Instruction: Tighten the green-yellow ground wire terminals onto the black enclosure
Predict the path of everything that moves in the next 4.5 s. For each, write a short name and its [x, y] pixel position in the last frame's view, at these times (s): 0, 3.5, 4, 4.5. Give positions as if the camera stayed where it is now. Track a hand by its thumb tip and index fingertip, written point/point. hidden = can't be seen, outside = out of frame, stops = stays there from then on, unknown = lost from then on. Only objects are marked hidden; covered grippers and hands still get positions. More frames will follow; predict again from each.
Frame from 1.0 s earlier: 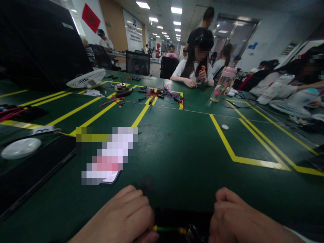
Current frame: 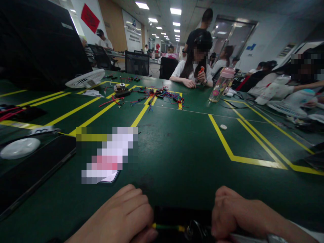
silver metal wrench: [243, 238] [194, 232] [208, 236] [196, 233]
right hand: outside [187, 239]/[191, 232] outside outside

